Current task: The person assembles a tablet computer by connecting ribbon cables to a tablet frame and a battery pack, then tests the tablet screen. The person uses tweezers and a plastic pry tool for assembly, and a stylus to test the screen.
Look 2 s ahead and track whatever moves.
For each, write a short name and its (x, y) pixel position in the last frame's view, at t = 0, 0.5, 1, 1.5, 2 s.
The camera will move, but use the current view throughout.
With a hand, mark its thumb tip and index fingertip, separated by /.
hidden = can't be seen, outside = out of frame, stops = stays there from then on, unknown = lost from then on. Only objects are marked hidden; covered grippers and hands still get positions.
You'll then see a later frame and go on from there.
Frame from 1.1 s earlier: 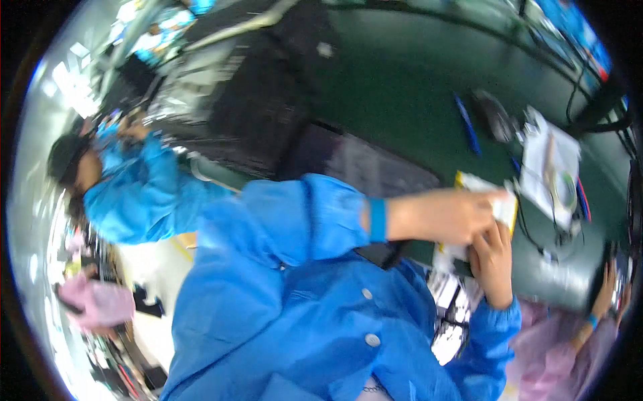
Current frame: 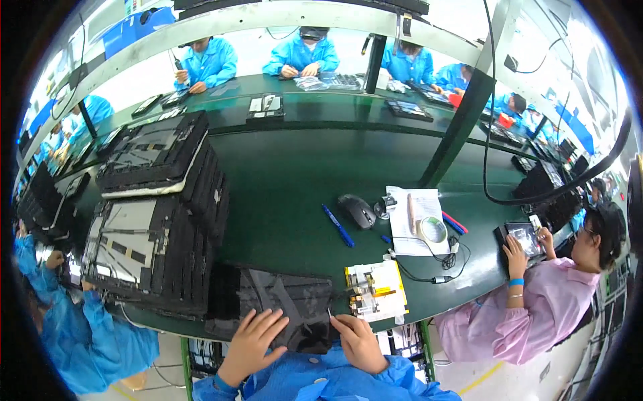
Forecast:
black tablet with dangling cables: (284, 309) (286, 310) (262, 252) (300, 300) (289, 300)
left hand: (287, 350)/(285, 320) (283, 332)/(293, 320) (231, 272)/(224, 260) (324, 274)/(324, 271) (316, 303)/(329, 285)
right hand: (342, 336)/(334, 319) (347, 338)/(342, 312) (395, 285)/(401, 258) (314, 318)/(299, 286) (346, 225)/(335, 213)

